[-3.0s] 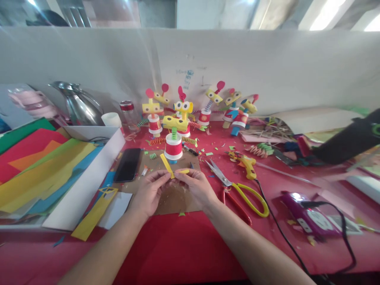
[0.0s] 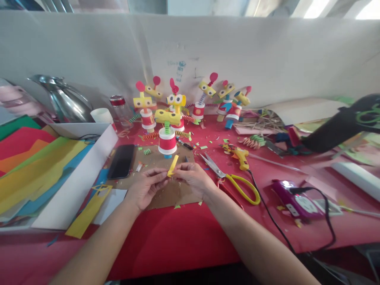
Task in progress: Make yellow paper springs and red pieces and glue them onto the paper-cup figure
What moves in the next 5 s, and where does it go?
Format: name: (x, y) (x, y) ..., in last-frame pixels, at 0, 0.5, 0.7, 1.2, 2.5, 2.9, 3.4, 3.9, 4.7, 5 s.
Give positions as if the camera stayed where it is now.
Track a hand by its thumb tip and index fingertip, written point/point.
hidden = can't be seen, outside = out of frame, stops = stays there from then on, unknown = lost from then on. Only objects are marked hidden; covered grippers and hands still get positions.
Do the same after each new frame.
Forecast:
folded yellow paper spring: (171, 170) (164, 166) (163, 165) (165, 166) (166, 167) (170, 172) (168, 170) (168, 171) (164, 169) (164, 169)
left hand: (168, 174)/(165, 171) (163, 168)/(160, 165) (164, 167)/(160, 165) (164, 168)/(161, 166) (165, 170)/(163, 168) (168, 172)/(165, 169) (166, 171)/(164, 168) (167, 172)/(164, 169) (164, 169)/(160, 168) (164, 169)/(163, 167)
right hand: (169, 172)/(172, 173) (165, 175)/(166, 167) (166, 169)/(168, 168) stops

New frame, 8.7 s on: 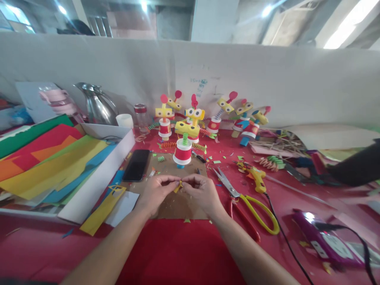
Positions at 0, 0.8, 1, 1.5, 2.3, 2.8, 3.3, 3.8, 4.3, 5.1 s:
folded yellow paper spring: (179, 185) (178, 184) (177, 186) (179, 189) (176, 183) (177, 182) (180, 176) (183, 177) stops
right hand: (180, 183)/(181, 182) (179, 185)/(180, 184) (179, 184)/(180, 185) (181, 183)/(181, 184) (181, 186)/(177, 182) (181, 186)/(174, 185) (182, 180)/(181, 180) (183, 180)/(189, 180) (182, 179)/(182, 180) (182, 181)/(184, 181)

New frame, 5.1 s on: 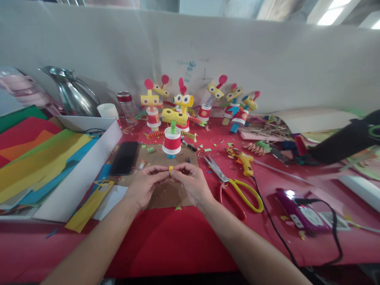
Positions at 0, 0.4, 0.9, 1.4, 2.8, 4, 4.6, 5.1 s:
left hand: (171, 172)/(168, 169) (170, 173)/(167, 169) (167, 172)/(165, 169) (168, 171)/(166, 169) (173, 174)/(175, 167) (167, 171)/(169, 161) (170, 173)/(170, 167) (171, 174)/(171, 170)
right hand: (171, 171)/(173, 171) (170, 173)/(171, 170) (172, 175)/(165, 173) (170, 173)/(167, 172) (175, 170)/(170, 169) (170, 175)/(165, 168) (173, 175)/(166, 176) (175, 173)/(166, 170)

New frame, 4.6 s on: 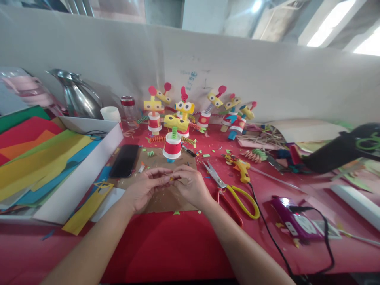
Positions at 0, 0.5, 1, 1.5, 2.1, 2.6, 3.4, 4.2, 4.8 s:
folded yellow paper spring: (172, 179) (170, 176) (168, 173) (168, 172) (169, 172) (168, 171) (165, 168) (167, 169) (168, 171)
yellow hot glue gun: (241, 168) (241, 168) (241, 168) (241, 168) (241, 168) (241, 168) (243, 162) (205, 182) (201, 180)
left hand: (170, 177)/(170, 171) (172, 178)/(171, 174) (171, 176)/(171, 169) (169, 175)/(166, 168) (169, 174)/(169, 167) (167, 174)/(166, 166) (163, 171)/(165, 164) (167, 172)/(166, 167) (168, 173)/(167, 168)
right hand: (173, 179)/(166, 180) (175, 177)/(166, 174) (171, 176)/(167, 171) (172, 175)/(169, 170) (172, 175)/(170, 170) (207, 164)/(202, 161) (232, 171)/(238, 164) (204, 190)/(201, 187) (199, 190)/(198, 185)

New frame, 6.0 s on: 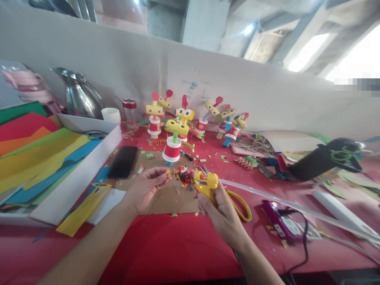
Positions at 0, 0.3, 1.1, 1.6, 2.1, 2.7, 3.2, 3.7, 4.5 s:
folded yellow paper spring: (168, 173) (167, 172) (166, 171) (166, 169) (166, 170) (167, 171) (165, 170) (140, 176) (147, 184)
yellow hot glue gun: (203, 182) (206, 178) (202, 181) (204, 180) (203, 180) (201, 178) (211, 177) (221, 178) (231, 179)
left hand: (168, 175)/(166, 170) (169, 174)/(166, 169) (167, 174)/(163, 168) (167, 173)/(164, 166) (167, 173)/(165, 168) (167, 173)/(165, 168) (166, 172)/(164, 167) (141, 179)/(148, 178) (145, 186)/(151, 188)
right hand: (201, 194)/(199, 190) (205, 188)/(203, 182) (202, 191)/(200, 186) (203, 190)/(200, 185) (202, 189)/(200, 184) (200, 188)/(198, 186) (212, 183)/(211, 180) unknown

